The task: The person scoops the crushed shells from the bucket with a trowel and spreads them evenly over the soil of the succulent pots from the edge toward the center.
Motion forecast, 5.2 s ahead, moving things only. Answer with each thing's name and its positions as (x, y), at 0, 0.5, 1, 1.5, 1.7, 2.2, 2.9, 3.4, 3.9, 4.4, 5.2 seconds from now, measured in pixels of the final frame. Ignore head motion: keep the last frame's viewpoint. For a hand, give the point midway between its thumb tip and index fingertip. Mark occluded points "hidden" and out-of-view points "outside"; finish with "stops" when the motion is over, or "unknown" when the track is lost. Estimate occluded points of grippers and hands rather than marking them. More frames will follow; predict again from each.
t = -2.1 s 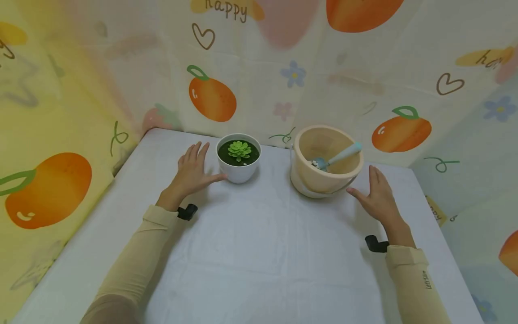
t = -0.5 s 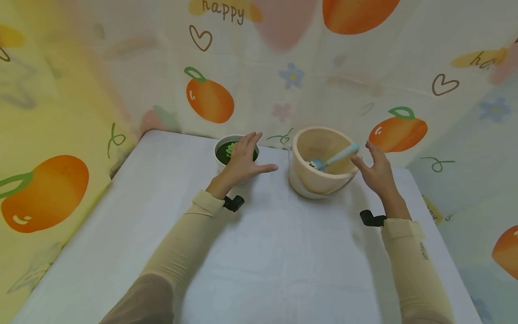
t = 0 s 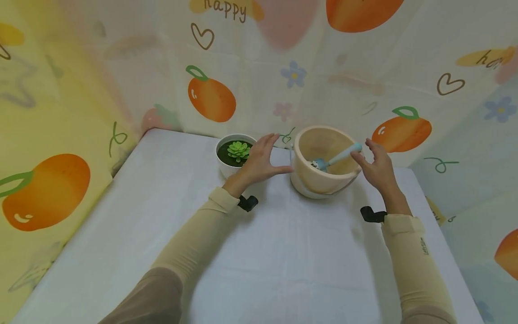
light blue trowel: (335, 158) (335, 158) (336, 158) (334, 156) (331, 153) (324, 150) (333, 147) (336, 152) (333, 151) (326, 150) (327, 151)
left hand: (281, 152) (295, 151) (299, 152) stops
right hand: (354, 145) (352, 144) (349, 147) (344, 143) (335, 139) (322, 142) (328, 138) (336, 141) (336, 135) (327, 137) (326, 140)

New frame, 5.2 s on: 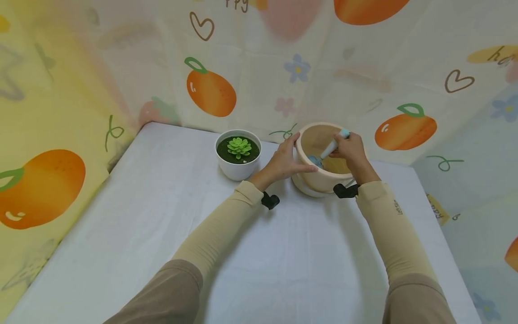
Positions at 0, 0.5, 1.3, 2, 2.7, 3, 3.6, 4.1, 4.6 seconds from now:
light blue trowel: (329, 148) (326, 148) (333, 146) (338, 142) (355, 142) (357, 141) (357, 139) stops
scoop of crushed shells: hidden hidden (313, 156) (315, 150) (331, 152) (332, 151) (331, 143) (329, 138) (330, 137)
right hand: (329, 137) (323, 137) (340, 131) (351, 127) (369, 124) (371, 124) (374, 124) stops

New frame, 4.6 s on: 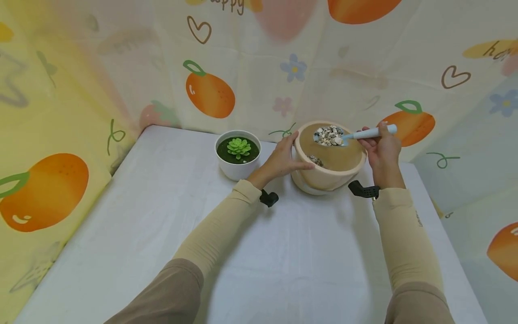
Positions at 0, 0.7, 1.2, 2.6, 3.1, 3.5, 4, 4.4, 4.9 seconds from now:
light blue trowel: (355, 135) (354, 134) (346, 132) (306, 129) (290, 127) (277, 127) (266, 129) (259, 133) (255, 136)
scoop of crushed shells: (329, 136) (327, 134) (319, 133) (280, 131) (266, 129) (253, 131) (243, 133) (236, 138) (232, 142)
left hand: (300, 147) (297, 148) (286, 145) (236, 139) (226, 142) unknown
right hand: (375, 123) (375, 122) (368, 120) (327, 115) (308, 113) (296, 112) (284, 113) (276, 117) (269, 121)

